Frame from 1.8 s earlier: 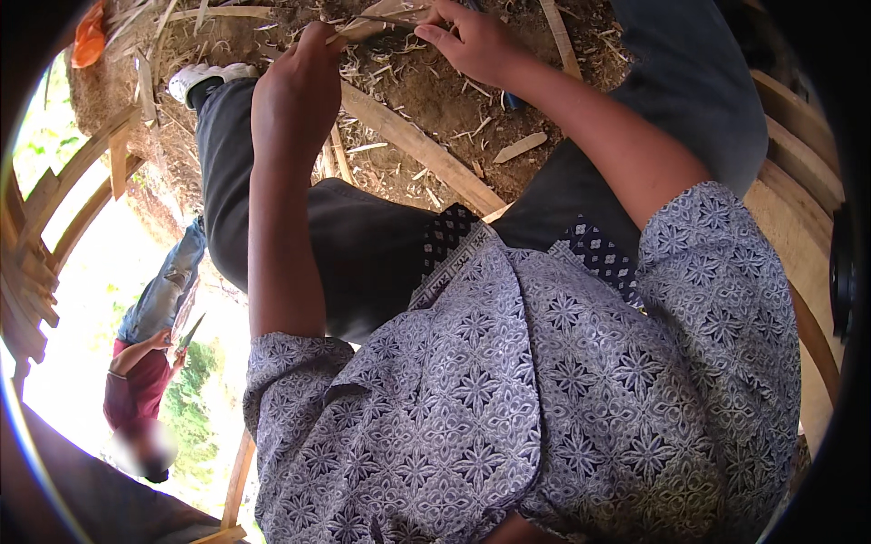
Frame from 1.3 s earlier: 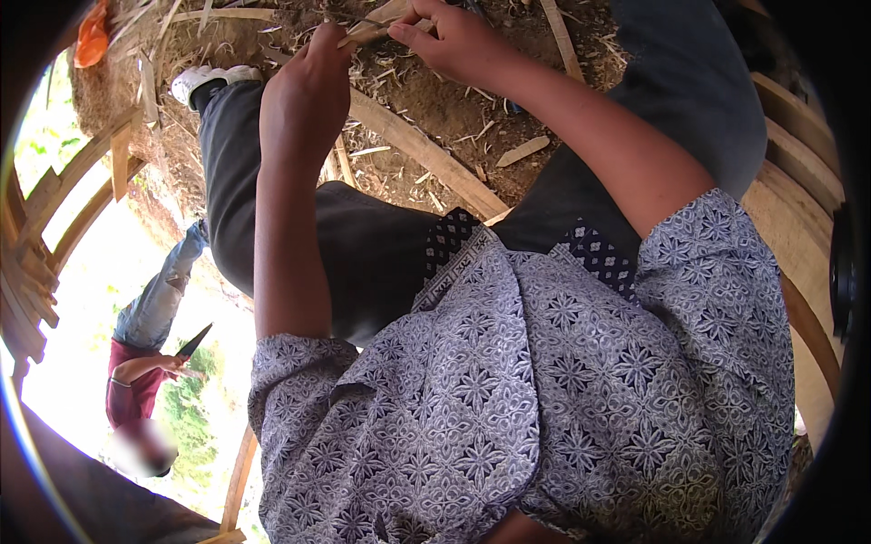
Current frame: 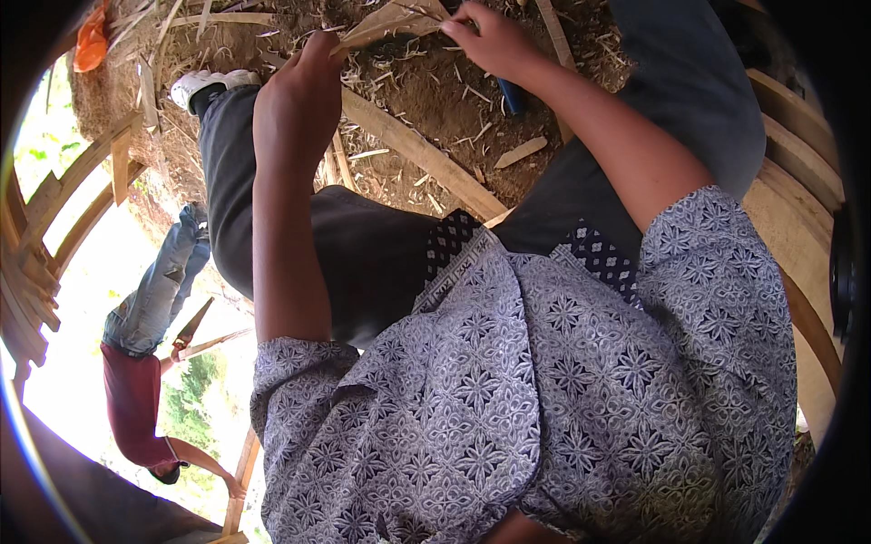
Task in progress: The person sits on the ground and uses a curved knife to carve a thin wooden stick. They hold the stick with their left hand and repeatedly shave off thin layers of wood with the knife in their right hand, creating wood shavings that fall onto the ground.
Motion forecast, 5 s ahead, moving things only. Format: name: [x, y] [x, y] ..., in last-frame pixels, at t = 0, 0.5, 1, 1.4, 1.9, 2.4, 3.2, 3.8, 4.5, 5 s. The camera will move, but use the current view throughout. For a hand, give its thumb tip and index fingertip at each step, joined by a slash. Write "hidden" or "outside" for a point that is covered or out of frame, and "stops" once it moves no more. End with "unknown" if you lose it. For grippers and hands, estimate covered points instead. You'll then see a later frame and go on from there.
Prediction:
curved knife with wooden handle: [435, 18] [413, 28] [384, 27] [399, 29] [385, 27] [473, 20] [441, 23] [399, 27] [400, 29] [394, 33]
left hand: [337, 56]/[327, 57] [339, 60]/[333, 53] [340, 59]/[334, 52] [332, 61]/[325, 54] [342, 57]/[337, 48] [329, 57]/[324, 51] [341, 57]/[338, 53] stops
right hand: [443, 22]/[456, 24] [422, 31]/[438, 30] [388, 27]/[408, 31] [407, 34]/[428, 34] [390, 30]/[410, 30] [466, 20]/[480, 28] [441, 29]/[455, 35] [408, 33]/[423, 31] [409, 35]/[427, 30] [401, 42]/[419, 39]

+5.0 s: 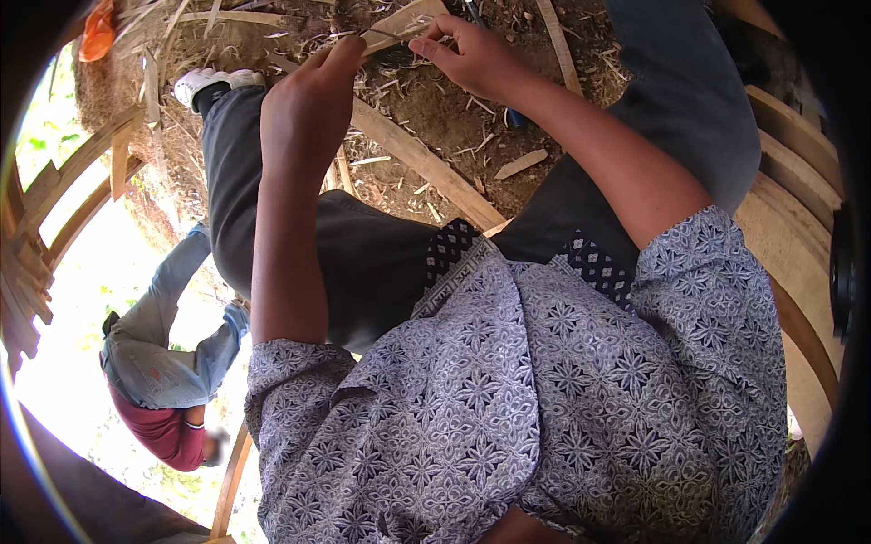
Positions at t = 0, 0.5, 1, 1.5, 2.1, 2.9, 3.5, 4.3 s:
curved knife with wooden handle: [406, 39] [448, 33] [426, 34] [414, 9] [446, 22] [405, 45] [448, 30] [437, 30]
left hand: [346, 65]/[354, 53] [341, 68]/[349, 54] [346, 68]/[359, 52] [339, 76]/[353, 58] [354, 65]/[357, 51] [377, 58]/[374, 58] [370, 55]/[361, 53] [361, 53]/[347, 57]
right hand: [413, 49]/[429, 47] [449, 41]/[463, 41] [443, 40]/[457, 43] [409, 27]/[421, 29] [434, 27]/[452, 18] [414, 52]/[423, 50] [452, 41]/[461, 38] [444, 44]/[456, 42]

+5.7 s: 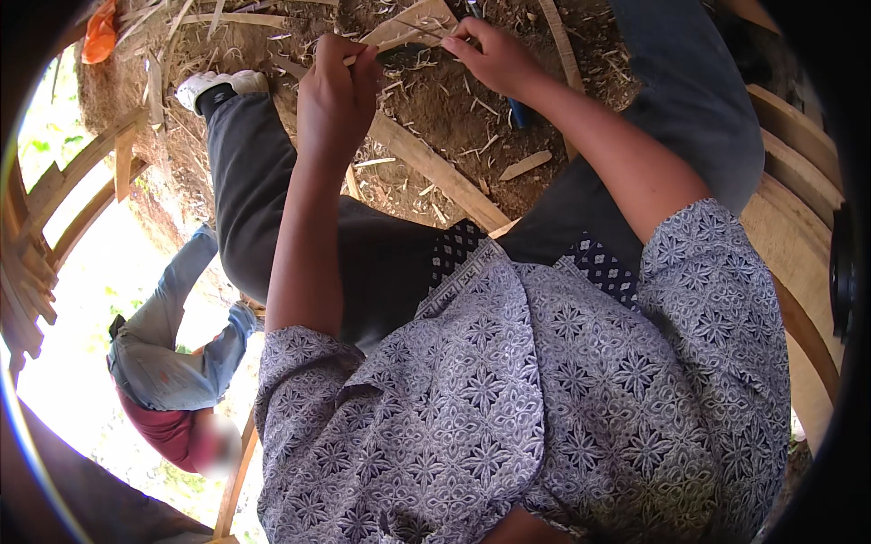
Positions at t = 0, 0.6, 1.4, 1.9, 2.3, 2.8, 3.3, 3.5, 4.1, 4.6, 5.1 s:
thin wooden stick: [386, 45] [387, 47] [374, 52] [383, 52] [393, 54] [387, 51] [396, 49] [385, 52] [391, 50] [408, 48] [397, 51]
curved knife with wooden handle: [437, 35] [460, 31] [507, 38] [462, 34] [408, 45] [446, 36] [439, 40] [440, 37] [429, 24] [441, 20] [412, 42]
blue-handled tool: [517, 113] [517, 113] [539, 108] [577, 66] stops
left hand: [375, 52]/[359, 57] [374, 55]/[359, 60] [356, 50]/[343, 55] [365, 58]/[357, 55] [380, 69]/[373, 63] [371, 63]/[361, 60] [385, 66]/[372, 62] [372, 65]/[358, 63] [375, 66]/[366, 63] [392, 77]/[381, 69] [386, 69]/[375, 61]
right hand: [447, 43]/[457, 43] [470, 41]/[481, 39] [510, 47]/[518, 25] [471, 38]/[472, 17] [420, 55]/[418, 43] [457, 44]/[460, 40] [445, 47]/[452, 42] [445, 45]/[451, 38] [435, 33]/[441, 25] [438, 21]/[454, 18] [417, 52]/[421, 41]

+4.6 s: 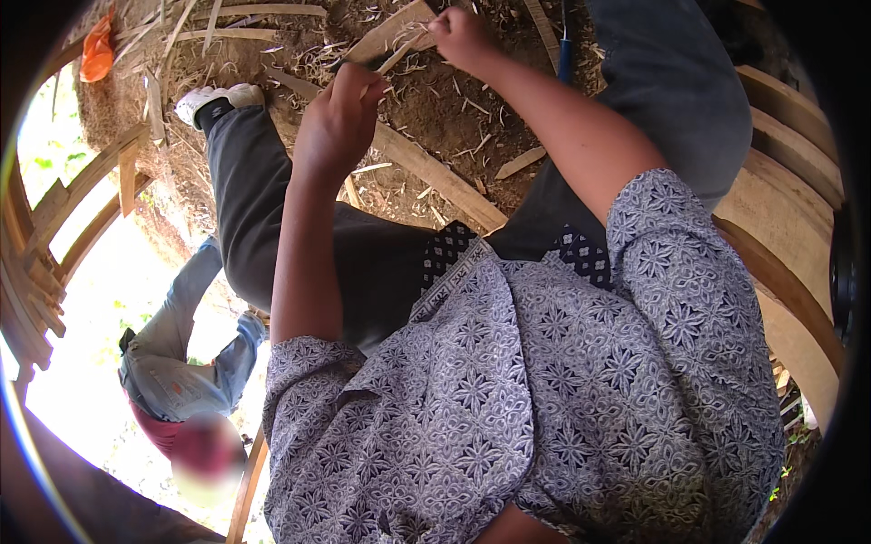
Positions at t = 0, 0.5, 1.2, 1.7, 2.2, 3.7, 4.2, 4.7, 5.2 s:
thin wooden stick: [393, 58] [384, 62] [383, 62] [388, 63] [386, 62] [367, 59] [380, 61] stops
curved knife with wooden handle: [429, 26] [400, 50] [447, 42] [449, 46] [431, 46] [462, 43] [410, 45] [410, 47] [434, 34]
left hand: [381, 87]/[370, 81] [374, 80]/[363, 73] [378, 85]/[366, 79] [382, 85]/[375, 78] [373, 83]/[370, 75] [355, 66]/[342, 70] [367, 73]/[354, 72] stops
right hand: [426, 27]/[441, 23] [405, 60]/[409, 49] [452, 51]/[457, 49] [447, 53]/[452, 49] [441, 52]/[448, 47] [452, 41]/[459, 39] [417, 53]/[424, 46] [414, 52]/[421, 46] [440, 46]/[449, 43]

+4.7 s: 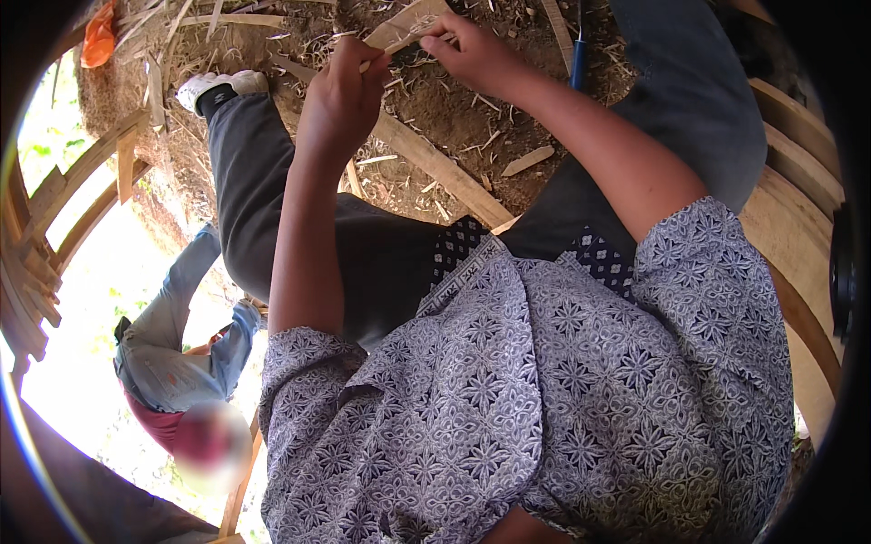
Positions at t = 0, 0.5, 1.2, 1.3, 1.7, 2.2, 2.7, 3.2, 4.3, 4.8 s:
thin wooden stick: [397, 46] [394, 45] [405, 50] [403, 48] [401, 47] [390, 47] [386, 46] [390, 48] [380, 46] [369, 43]
curved knife with wooden handle: [421, 37] [446, 25] [439, 38] [472, 42] [415, 36] [449, 22] [455, 27] [465, 37] stops
left hand: [385, 62]/[370, 58] [384, 61]/[371, 58] [396, 73]/[393, 66] [387, 68]/[383, 60] [388, 65]/[377, 59] [382, 57]/[370, 59] [376, 56]/[363, 57] [382, 55]/[367, 56] [365, 49]/[351, 56] [337, 102]/[343, 96]
right hand: [425, 41]/[432, 36] [452, 38]/[460, 35] [453, 44]/[460, 43] [466, 41]/[473, 41] [423, 40]/[429, 37] [456, 35]/[465, 34] [457, 36]/[465, 35] [464, 38]/[470, 34] [467, 35]/[473, 32] outside

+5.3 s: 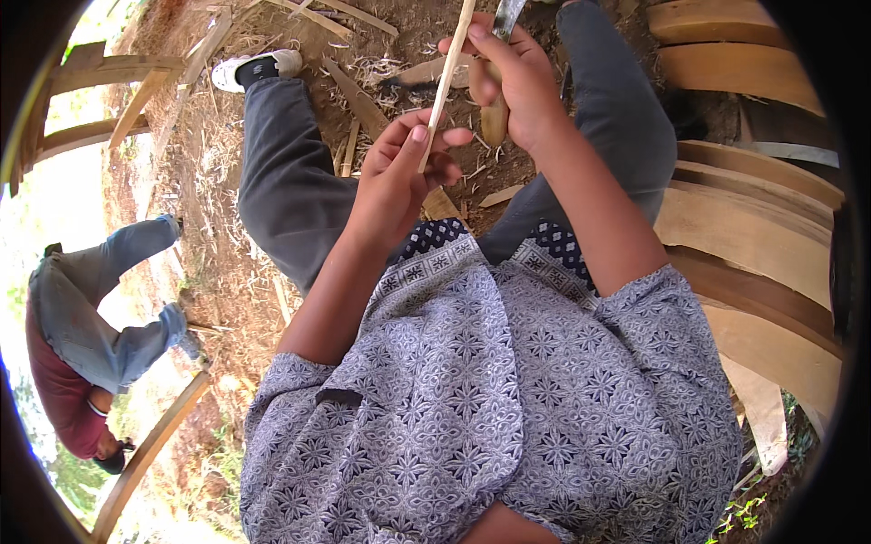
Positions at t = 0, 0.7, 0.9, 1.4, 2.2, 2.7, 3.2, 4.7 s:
thin wooden stick: [448, 73] [407, 96] [410, 93] [375, 70] [387, 65] [414, 77] [421, 67] [410, 86]
curved knife with wooden handle: [498, 54] [454, 55] [454, 57] [402, 119] [435, 66] [456, 83] [446, 86] hidden
left hand: [418, 125]/[440, 116] [427, 182]/[439, 165] [438, 178]/[442, 166] [383, 154]/[395, 148] [387, 141]/[400, 141] [407, 173]/[413, 170] [408, 167]/[409, 177] [383, 204]/[403, 213]
right hand: [476, 30]/[459, 25] [412, 43]/[392, 33] [411, 46]/[384, 34] [422, 137]/[409, 111] [454, 71]/[456, 57] [466, 98]/[464, 81] [446, 107]/[448, 81] [601, 28]/[594, 21]

